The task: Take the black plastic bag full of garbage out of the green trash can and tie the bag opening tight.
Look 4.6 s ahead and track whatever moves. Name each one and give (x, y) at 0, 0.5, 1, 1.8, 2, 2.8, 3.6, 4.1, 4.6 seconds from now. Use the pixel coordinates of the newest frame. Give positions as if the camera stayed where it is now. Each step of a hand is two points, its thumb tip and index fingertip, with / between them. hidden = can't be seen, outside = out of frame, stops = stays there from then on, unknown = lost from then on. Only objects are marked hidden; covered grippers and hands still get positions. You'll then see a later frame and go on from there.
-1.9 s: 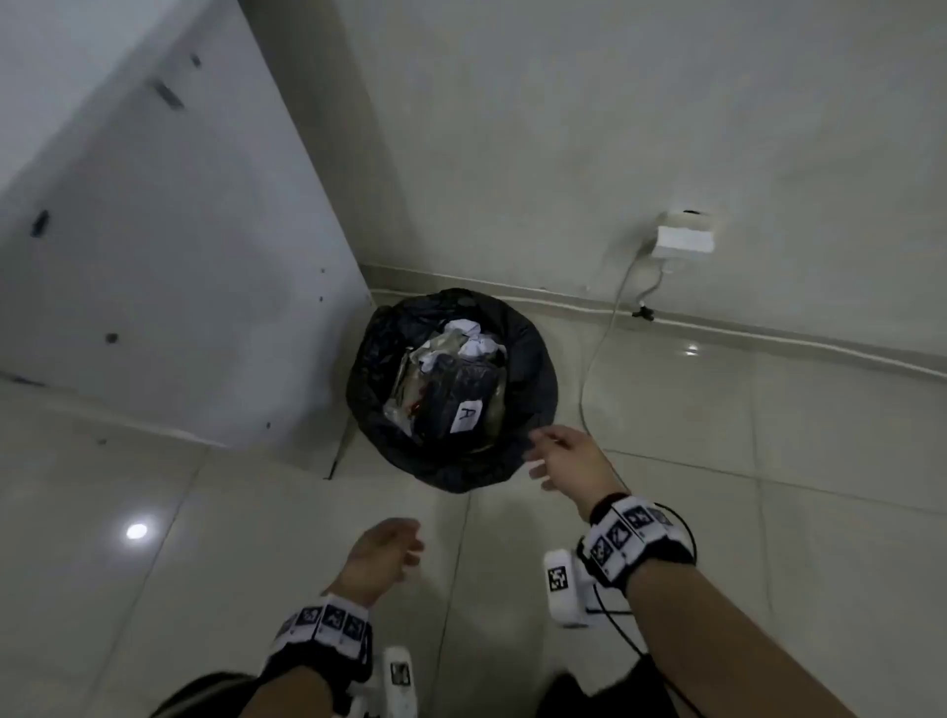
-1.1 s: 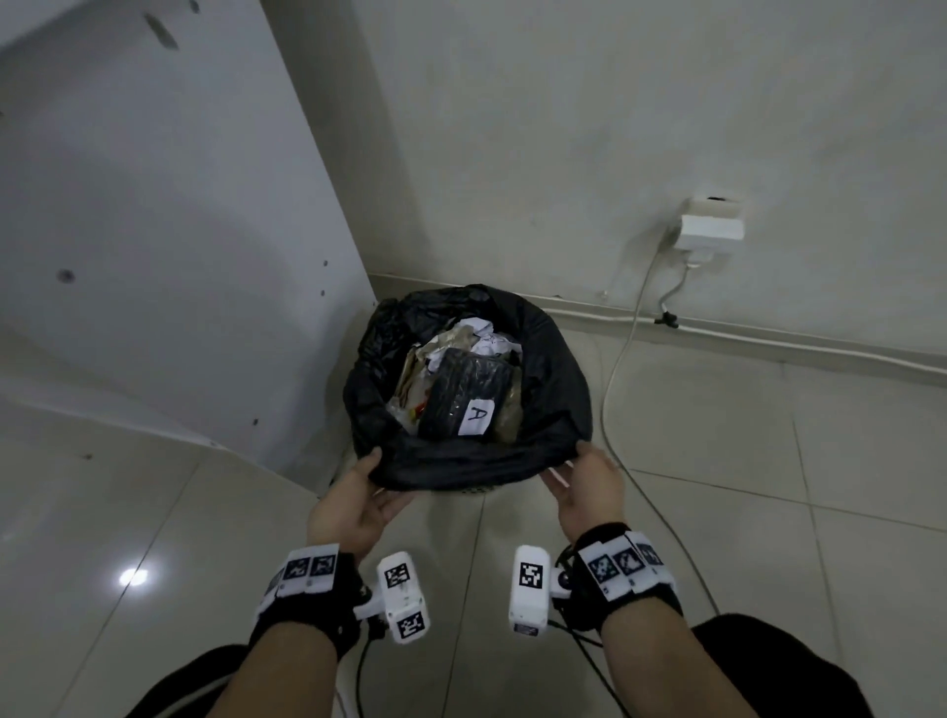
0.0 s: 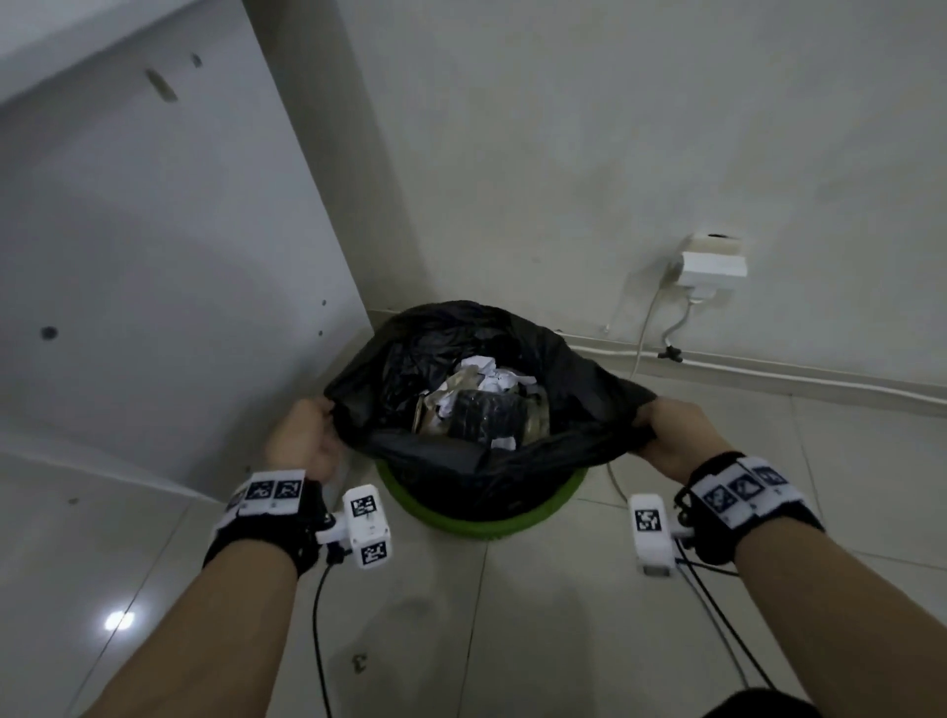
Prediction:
black garbage bag with red drawstring: (481, 407) (485, 416) (490, 388) (520, 395) (515, 407) (518, 409) (561, 400) (552, 409) (548, 414)
left hand: (331, 406)/(337, 397) (370, 353)/(390, 365) (363, 312)/(366, 289) (452, 464)/(433, 438) (436, 404)/(391, 458) (425, 355)/(428, 369) (426, 320)/(412, 316) (411, 293)/(392, 288) (409, 263)/(396, 268)
right hand: (633, 426)/(622, 410) (581, 386)/(567, 379) (648, 345)/(634, 330) (526, 494)/(601, 447) (583, 460)/(612, 401) (612, 292)/(598, 294) (921, 218)/(943, 261) outside outside

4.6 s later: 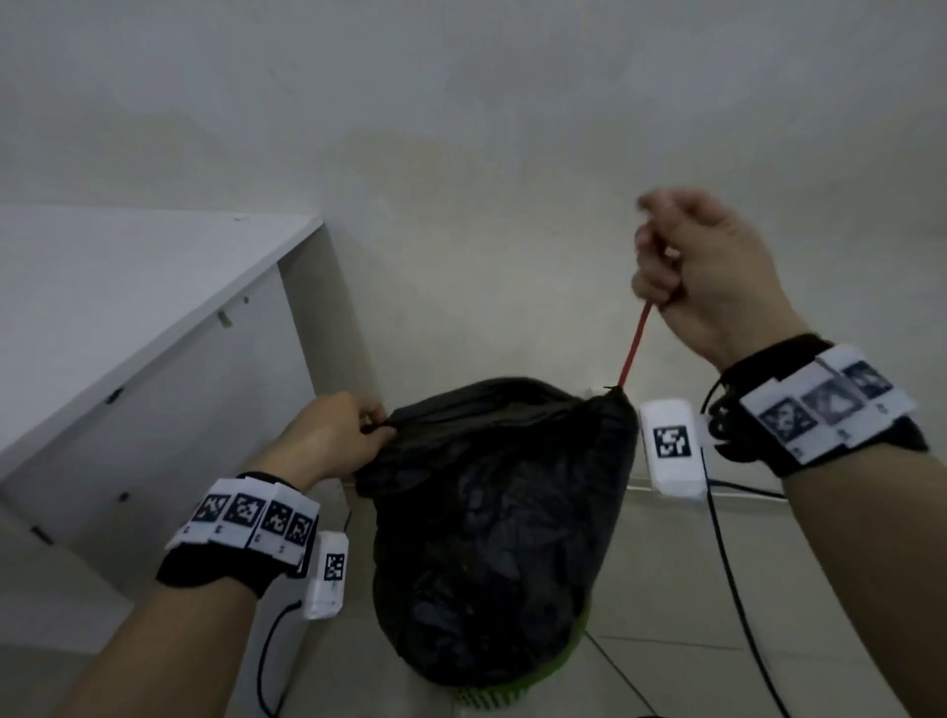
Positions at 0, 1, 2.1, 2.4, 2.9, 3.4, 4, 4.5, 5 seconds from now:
black garbage bag with red drawstring: (493, 526) (455, 552) (449, 533) (450, 538) (432, 569) (445, 565) (447, 533) (461, 544) (468, 527)
left hand: (394, 429)/(383, 432) (452, 178)/(475, 195) (453, 533)/(423, 528) (426, 499)/(394, 535) (419, 534)/(417, 548) (433, 518)/(427, 511) (450, 508)/(437, 489) (468, 515)/(476, 481) (420, 396)/(450, 411)
right hand: (647, 207)/(638, 213) (433, 348)/(443, 331) (464, 561)/(459, 558) (440, 614)/(488, 505) (420, 596)/(441, 508) (464, 552)/(458, 559) (463, 454)/(455, 456) (446, 522)/(482, 440) (475, 451)/(477, 407)

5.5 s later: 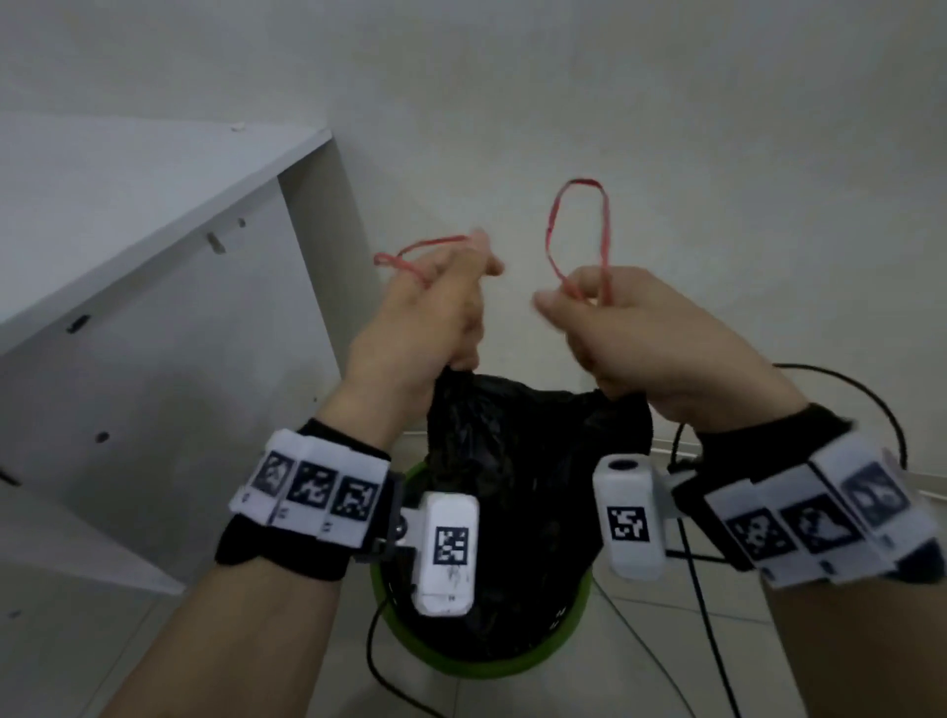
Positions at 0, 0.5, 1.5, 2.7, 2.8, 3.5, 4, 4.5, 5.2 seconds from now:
black garbage bag with red drawstring: (518, 503) (522, 517) (514, 526) (511, 499) (514, 505) (483, 516) (476, 533) (470, 571) (471, 580)
left hand: (480, 234)/(500, 281) (458, 281)/(484, 319) (513, 327)/(536, 316) (480, 435)/(486, 375) (465, 438)/(489, 387) (437, 438)/(469, 404) (441, 448)/(448, 379) (458, 476)/(473, 487) (466, 496)/(460, 495)
right hand: (533, 290)/(558, 324) (587, 309)/(566, 325) (537, 337)/(521, 346) (630, 426)/(627, 406) (608, 419)/(609, 370) (548, 437)/(546, 428) (500, 454)/(491, 458) (474, 512)/(469, 483) (489, 519)/(465, 498)

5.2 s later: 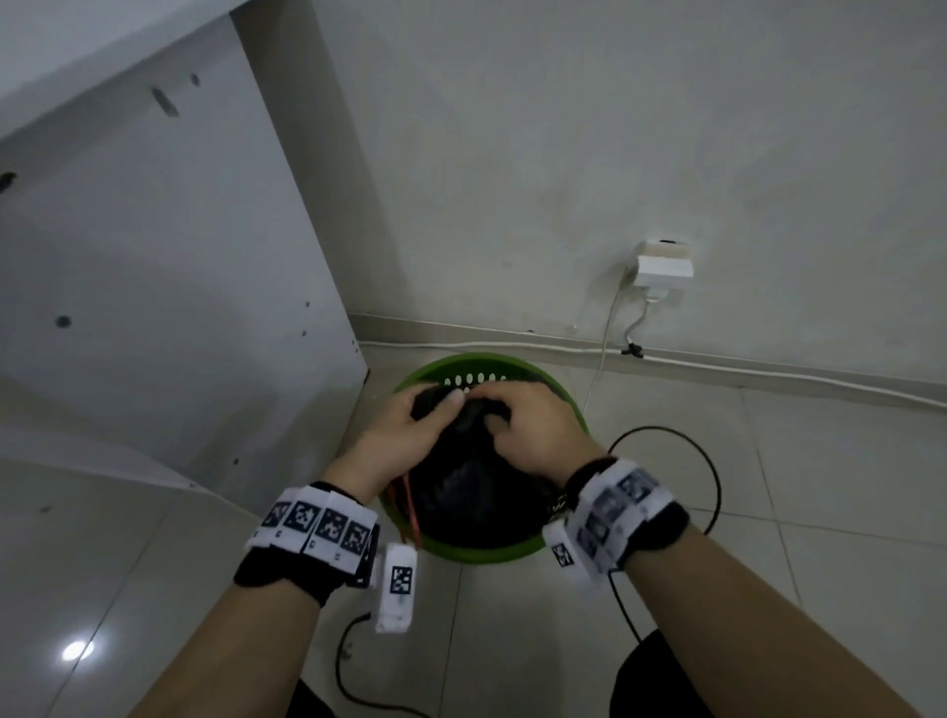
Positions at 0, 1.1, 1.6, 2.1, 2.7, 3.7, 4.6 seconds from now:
black garbage bag with red drawstring: (471, 474) (475, 484) (476, 496) (469, 492) (481, 498) (480, 494) (476, 492)
left hand: (465, 393)/(460, 393) (450, 461)/(462, 457) (461, 484)/(475, 445) (437, 464)/(415, 454) (483, 456)/(501, 466) (474, 470)/(489, 466) (475, 465)/(477, 458)
right hand: (490, 417)/(465, 396) (474, 483)/(480, 428) (485, 450)/(488, 470) (478, 467)/(474, 455) (488, 476)/(486, 482) (493, 476)/(505, 486) (493, 479)/(485, 472)

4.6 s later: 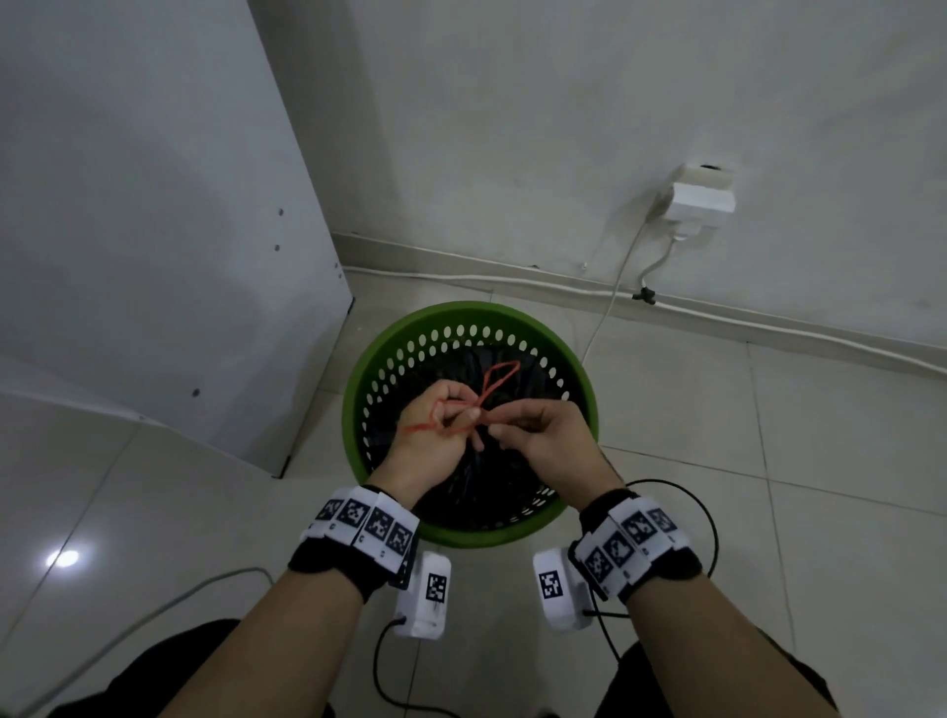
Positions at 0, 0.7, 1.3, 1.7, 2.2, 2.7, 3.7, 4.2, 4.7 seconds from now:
left hand: (474, 411)/(477, 404) (488, 428)/(481, 403) (479, 435)/(474, 428) (484, 442)/(492, 415) (463, 432)/(463, 454) (399, 417)/(368, 450) (431, 436)/(415, 431) (446, 429)/(442, 452) (447, 431)/(437, 454)
right hand: (494, 428)/(486, 420) (489, 402)/(478, 406) (492, 450)/(495, 470) (500, 431)/(491, 441) (516, 410)/(503, 415) (589, 386)/(583, 375) (539, 383)/(560, 405) (601, 393)/(600, 407) (603, 413)/(607, 399)

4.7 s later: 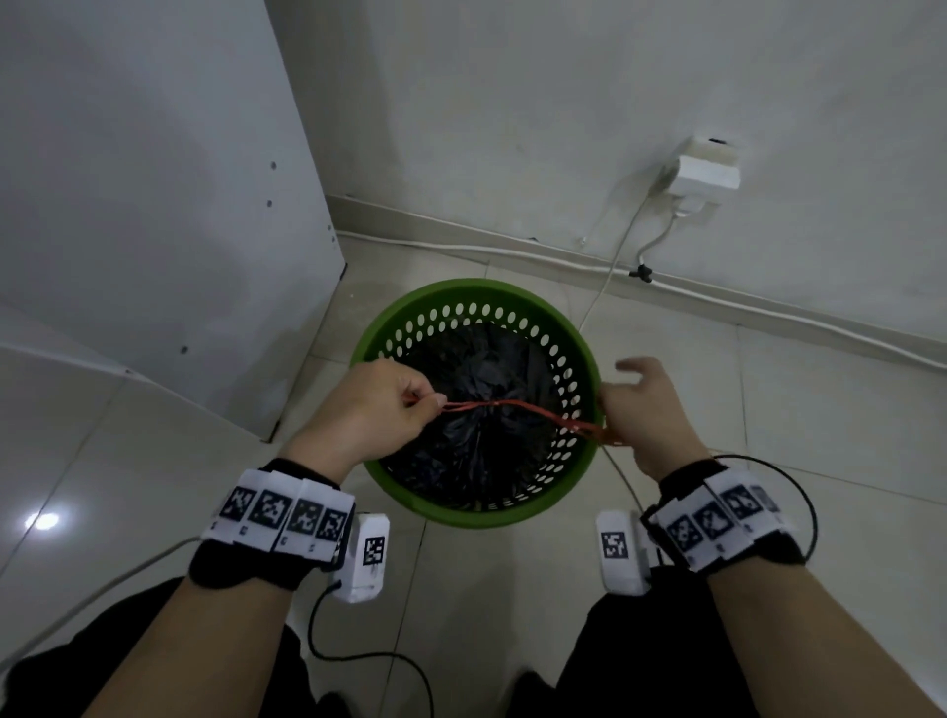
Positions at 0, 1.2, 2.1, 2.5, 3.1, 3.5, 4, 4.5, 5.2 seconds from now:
left hand: (444, 396)/(433, 418) (485, 397)/(492, 391) (480, 402)/(482, 296) (490, 410)/(475, 305) (484, 389)/(477, 332) (473, 392)/(480, 402) (468, 403)/(462, 415) (440, 403)/(434, 415) (449, 392)/(454, 356)
right hand: (599, 383)/(603, 370) (501, 385)/(504, 385) (482, 405)/(473, 400) (498, 383)/(497, 382) (495, 394)/(495, 401) (482, 405)/(479, 406) (505, 400)/(518, 390) (528, 382)/(540, 375) (433, 425)/(468, 359)

